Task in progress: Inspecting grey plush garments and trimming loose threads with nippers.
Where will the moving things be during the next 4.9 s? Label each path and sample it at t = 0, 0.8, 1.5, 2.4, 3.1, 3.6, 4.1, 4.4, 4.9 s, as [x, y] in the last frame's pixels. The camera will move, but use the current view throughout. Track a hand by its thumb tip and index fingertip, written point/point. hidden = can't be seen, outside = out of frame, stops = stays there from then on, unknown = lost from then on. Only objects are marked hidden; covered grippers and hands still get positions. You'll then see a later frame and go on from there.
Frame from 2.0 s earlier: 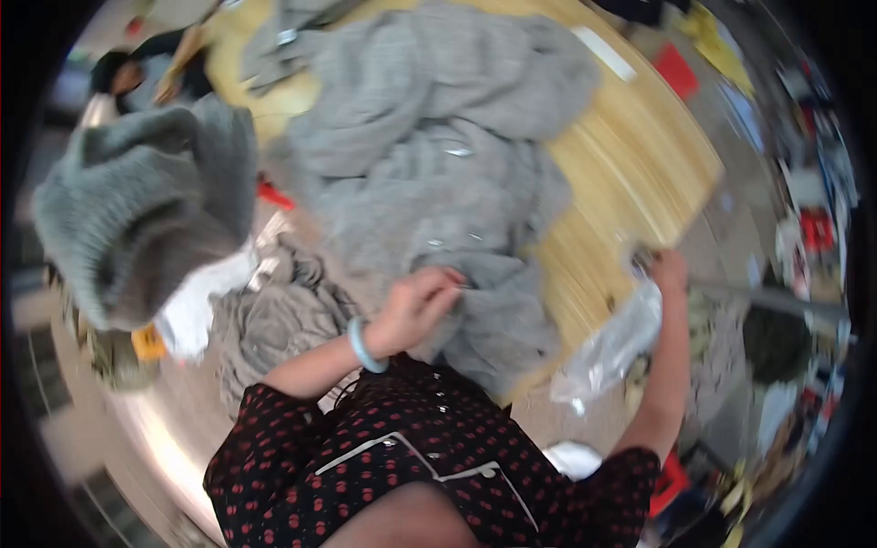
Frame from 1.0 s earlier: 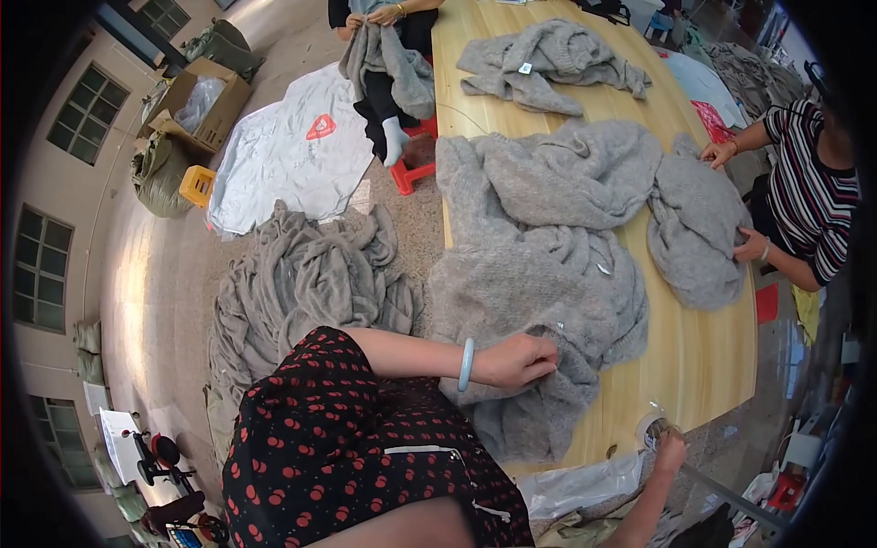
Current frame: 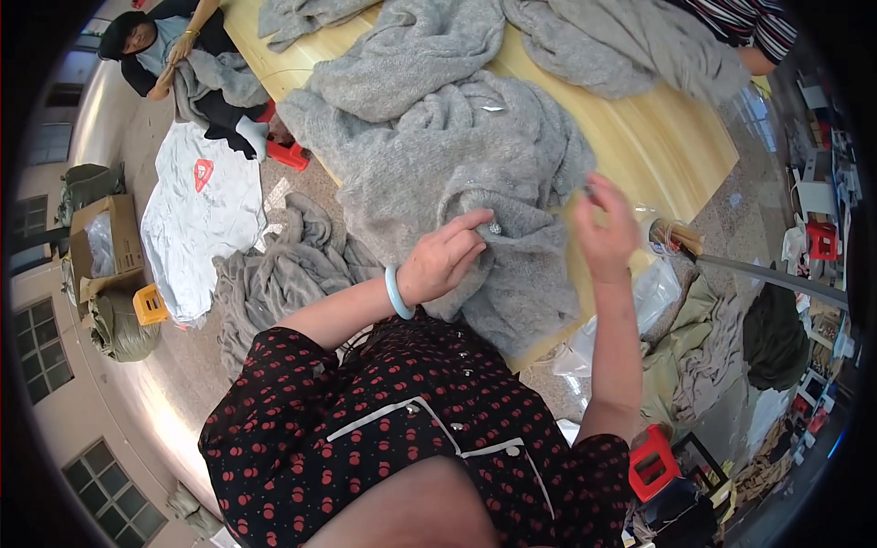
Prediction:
grey plush cardigan: [482, 236] [464, 245] [470, 237] stops
metal thread nippers: hidden [513, 195] [466, 286] [482, 278] [491, 266] [601, 235] [629, 223] [629, 227] [621, 225]
left hand: [477, 247]/[476, 245] [454, 249]/[455, 256] [459, 246]/[459, 248] [455, 256]/[455, 257] [470, 264]/[469, 264] [444, 274]/[442, 271] [389, 264]/[392, 249] [442, 230]/[436, 207] [431, 220]/[435, 207]
right hand: [585, 193]/[594, 181] [514, 202]/[515, 189] [489, 280]/[487, 269] [503, 290]/[479, 284] [508, 279]/[491, 267] [600, 235]/[601, 224] [622, 232]/[636, 229] [623, 235]/[635, 232] [479, 269]/[490, 255]

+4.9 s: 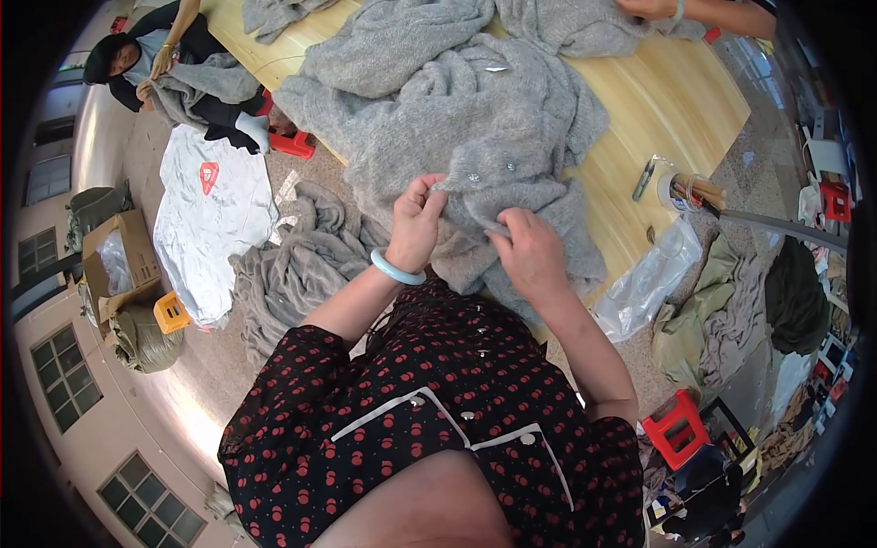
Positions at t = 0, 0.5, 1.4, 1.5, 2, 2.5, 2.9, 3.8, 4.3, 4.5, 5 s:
left hand: [442, 191]/[445, 178] [460, 226]/[459, 231] [486, 208]/[487, 203] [486, 212]/[486, 208] [471, 201]/[481, 195] [468, 207]/[482, 195] [509, 194]/[517, 186] [478, 203]/[483, 191] [484, 209]/[492, 198] [483, 214]/[495, 206] [477, 195]/[484, 188]
right hand: [497, 237]/[507, 222] [588, 211]/[592, 197] [498, 209]/[500, 200] [499, 206]/[502, 201] [513, 227]/[518, 210] [581, 209]/[589, 198] [542, 219]/[536, 204] [505, 201]/[503, 185] [520, 205]/[509, 184] [517, 213]/[506, 195] [504, 199]/[507, 194]

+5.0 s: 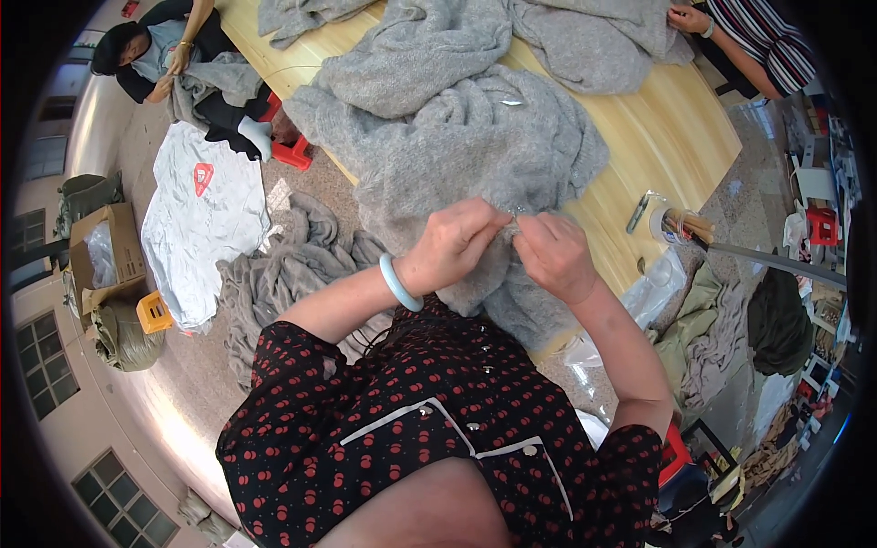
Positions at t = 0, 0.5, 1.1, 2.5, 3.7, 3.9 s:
grey plush cardigan: [482, 229] [482, 230] [478, 238] [504, 268] [245, 468] [270, 372]
left hand: [496, 227]/[503, 221] [499, 222]/[507, 209] [470, 247]/[477, 241] [479, 310]/[468, 275] [224, 458]/[207, 482] [255, 326]/[227, 321]
right hand: [519, 232]/[524, 229] [529, 225]/[527, 214] [513, 280]/[510, 260] [639, 165]/[638, 145] [504, 318]/[499, 295] [530, 274]/[530, 259]

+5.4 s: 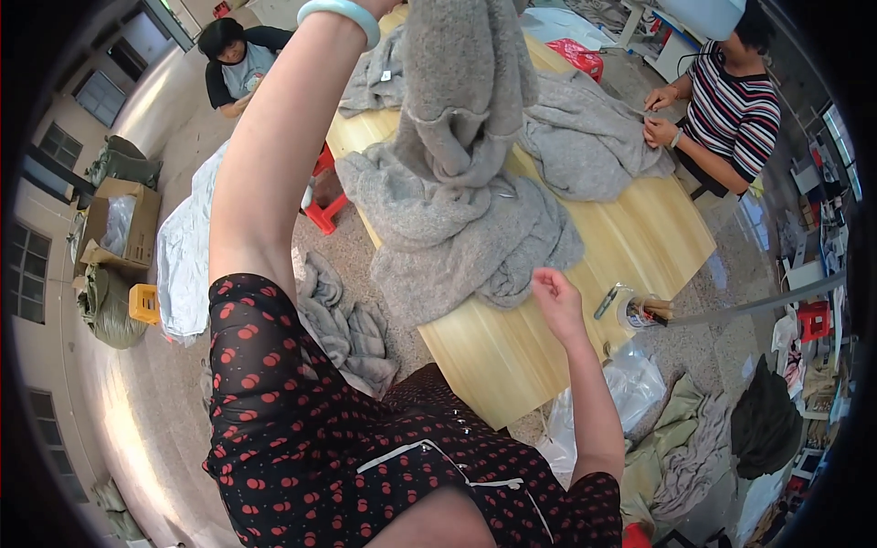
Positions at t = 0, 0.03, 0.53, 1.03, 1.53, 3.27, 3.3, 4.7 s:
grey plush cardigan: [463, 89] [461, 89] [456, 187] [486, 198] [488, 255] [419, 317] [423, 315] [586, 329]
right hand: [531, 284]/[532, 275] [529, 280]/[529, 270] [478, 311]/[508, 284] [531, 191]/[551, 172] [581, 322]/[552, 292] [460, 390]/[439, 383] [468, 383]/[446, 377] unknown

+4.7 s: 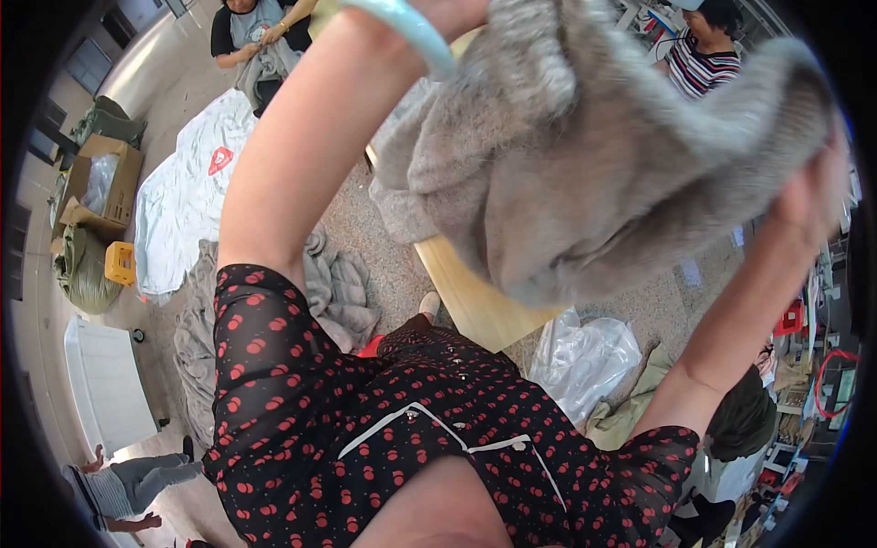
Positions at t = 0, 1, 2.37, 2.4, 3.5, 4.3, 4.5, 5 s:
grey plush cardigan: [603, 171] [518, 194] [492, 196] [491, 196] [492, 181] [489, 189] [483, 186] [498, 193]
left hand: outside [531, 122]/[544, 116] [468, 202]/[466, 199] [470, 206]/[468, 202] [485, 204]/[483, 205] [478, 204]/[472, 206] [467, 182]/[467, 182] [451, 151]/[456, 147]
right hand: [787, 89]/[766, 66] [582, 171]/[571, 158] [561, 218]/[559, 207] [561, 217]/[558, 206] [489, 209]/[497, 207] [493, 213]/[494, 205] [519, 223]/[511, 206] [582, 219]/[578, 205]

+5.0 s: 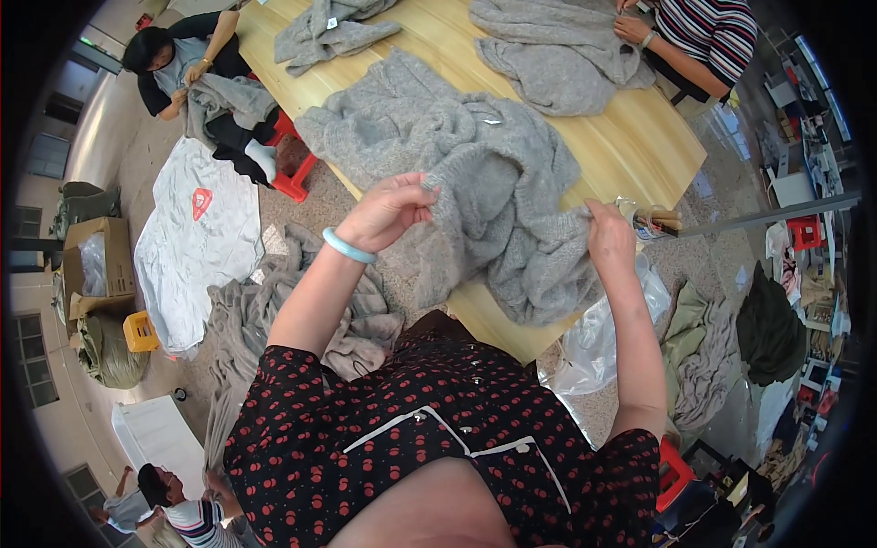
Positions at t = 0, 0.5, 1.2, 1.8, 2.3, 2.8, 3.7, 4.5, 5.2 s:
grey plush cardigan: [500, 219] [516, 218] [498, 211] [495, 209] stops
left hand: [431, 191]/[436, 182] [418, 148]/[420, 134] [469, 160]/[469, 160] [493, 175]/[495, 176] [494, 191]/[496, 190] [504, 204]/[504, 192] [475, 207]/[491, 196] [491, 189]/[499, 177] [475, 196]/[480, 188]
right hand: [599, 219]/[592, 202] [648, 188]/[657, 194] [588, 202]/[584, 191] [546, 214]/[541, 200] [532, 228]/[528, 220] [518, 208]/[518, 197] [516, 201]/[500, 181] [524, 191]/[523, 179] [513, 211]/[515, 189]

